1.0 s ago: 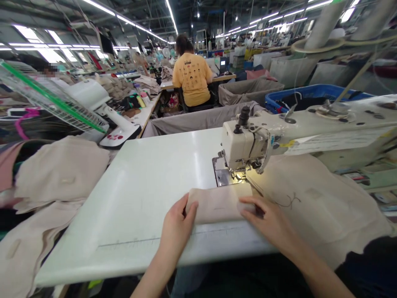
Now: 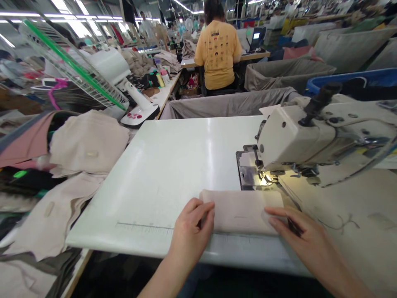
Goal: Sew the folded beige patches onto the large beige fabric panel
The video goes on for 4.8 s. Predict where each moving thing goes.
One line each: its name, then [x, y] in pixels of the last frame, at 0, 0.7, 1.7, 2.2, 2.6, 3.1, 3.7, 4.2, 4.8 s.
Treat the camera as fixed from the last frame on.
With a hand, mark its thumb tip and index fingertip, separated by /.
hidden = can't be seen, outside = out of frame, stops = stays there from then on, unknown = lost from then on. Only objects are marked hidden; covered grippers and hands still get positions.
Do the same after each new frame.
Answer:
folded beige fabric patch: [241, 211] [241, 213] [238, 210] [236, 209] [238, 208] [249, 188] [251, 182] [249, 180] [247, 162]
small dark thread snips: [293, 226] [293, 227] [294, 223] [290, 219] [278, 223] [268, 217] [267, 212] [266, 206] [267, 207]
left hand: [210, 210]/[217, 206] [207, 210]/[215, 205] [210, 207]/[215, 206] [209, 206]/[213, 206] [210, 203]/[213, 201] [251, 172]/[247, 162] [252, 166]/[253, 158] [250, 164]/[250, 158] [258, 201]/[262, 199]
right hand: [271, 218]/[265, 212] [269, 221]/[266, 213] [273, 212]/[267, 212] [272, 210]/[265, 209] [275, 213]/[269, 212] [262, 211]/[262, 203] [263, 208]/[264, 202] [265, 202]/[264, 202] [265, 204]/[261, 196]

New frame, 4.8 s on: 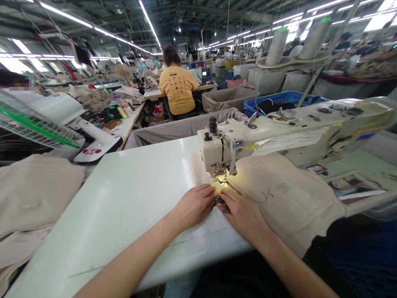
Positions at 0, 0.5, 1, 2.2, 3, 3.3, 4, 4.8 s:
folded beige fabric patch: [202, 174] [196, 162] [195, 161] [194, 161] [209, 215] [210, 206] [209, 205] [185, 190]
small dark thread snips: [223, 206] [221, 203] [223, 206] [224, 205] [229, 215] [227, 215] [226, 214] [223, 203]
left hand: [214, 203]/[219, 201] [209, 188]/[217, 184] [209, 191]/[214, 181] [210, 187]/[211, 177] [212, 205]/[216, 195] [210, 199]/[218, 190] [209, 197]/[217, 189] [215, 200]/[218, 196]
right hand: [221, 204]/[218, 198] [220, 201]/[215, 195] [222, 203]/[217, 197] [223, 203]/[219, 198] [225, 211]/[220, 207] [223, 212]/[220, 205] [224, 210]/[219, 205] [220, 202]/[216, 195]

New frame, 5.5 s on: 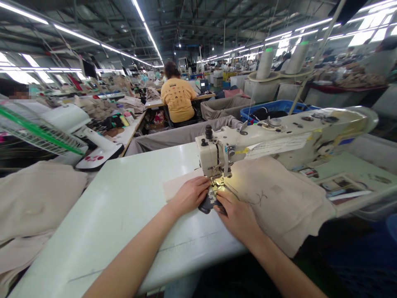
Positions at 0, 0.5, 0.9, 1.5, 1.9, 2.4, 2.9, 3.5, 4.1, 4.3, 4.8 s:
folded beige fabric patch: [182, 183] [182, 183] [179, 195] [200, 207] [205, 208] [183, 203] [183, 201] [192, 198] [186, 180] stops
small dark thread snips: [220, 209] [221, 210] [225, 206] [237, 217] [233, 225] [227, 214] [226, 213] [228, 219] [225, 212] stops
left hand: [208, 190]/[214, 185] [207, 191]/[213, 184] [202, 205]/[209, 194] [181, 198]/[176, 199] [198, 207]/[201, 203] [215, 202]/[216, 191] [215, 202]/[217, 191] [216, 216]/[222, 207] [212, 192]/[214, 191] [211, 192]/[215, 188] [210, 193]/[214, 186]
right hand: [220, 207]/[215, 198] [219, 207]/[215, 199] [225, 204]/[220, 199] [238, 215]/[223, 209] [240, 226]/[223, 223] [233, 212]/[217, 205] [234, 212]/[216, 204] [235, 215]/[218, 206] [224, 199]/[213, 194] [227, 206]/[215, 198] [228, 210]/[216, 200]

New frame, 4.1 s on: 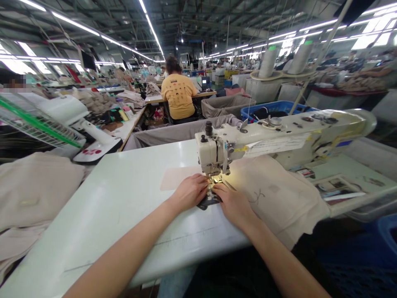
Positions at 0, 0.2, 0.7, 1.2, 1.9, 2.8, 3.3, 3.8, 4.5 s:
folded beige fabric patch: [184, 176] [182, 176] [183, 176] [178, 191] [215, 222] [210, 206] [211, 205] [211, 205] [196, 190]
left hand: [209, 189]/[211, 188] [209, 189]/[213, 186] [207, 190]/[212, 183] [210, 197]/[212, 188] [213, 211]/[216, 201] [208, 198]/[213, 189] [207, 198]/[212, 189] [207, 197]/[212, 189] [202, 224]/[208, 206]
right hand: [221, 196]/[210, 191] [224, 203]/[213, 195] [225, 207]/[213, 197] [225, 206]/[214, 197] [226, 211]/[216, 208] [228, 213]/[222, 207] stops

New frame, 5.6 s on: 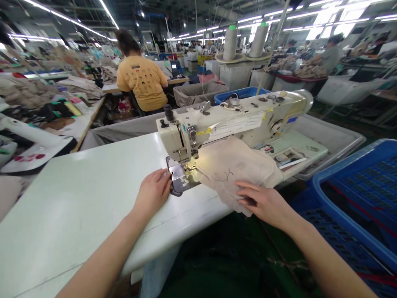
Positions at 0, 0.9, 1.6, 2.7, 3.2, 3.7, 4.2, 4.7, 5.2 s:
small dark thread snips: [249, 200] [249, 199] [252, 189] [210, 215] [204, 194] [202, 197] [200, 199] stops
left hand: [172, 181]/[174, 176] [219, 175]/[221, 179] [254, 240]/[263, 220] [143, 226]/[156, 218] [139, 206]/[145, 215] [138, 212]/[133, 203] [135, 219]/[130, 224] [135, 219]/[145, 211] [136, 217]/[146, 211]
right hand: [243, 200]/[237, 198] [244, 197]/[237, 197] [246, 187]/[241, 189] [210, 216]/[197, 219] [189, 194]/[200, 189] [190, 197]/[191, 199] stops

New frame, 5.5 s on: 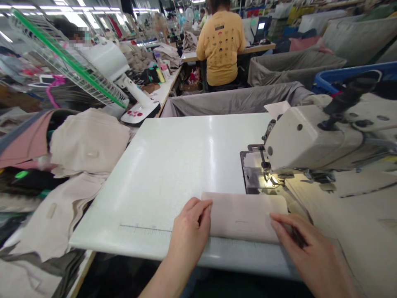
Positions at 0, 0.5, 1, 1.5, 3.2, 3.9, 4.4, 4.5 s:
folded beige fabric patch: [243, 217] [241, 214] [240, 213] [239, 213] [256, 185] [253, 165] [249, 146] [248, 146]
small dark thread snips: [297, 237] [298, 231] [297, 228] [294, 225] [270, 214] [273, 212] [270, 204] [271, 206]
right hand: [276, 224]/[272, 221] [279, 217]/[272, 214] [279, 215]/[271, 216] [278, 214]/[270, 214] [268, 209]/[267, 205] [272, 209]/[264, 194] [270, 202]/[264, 189] [271, 205]/[265, 191]

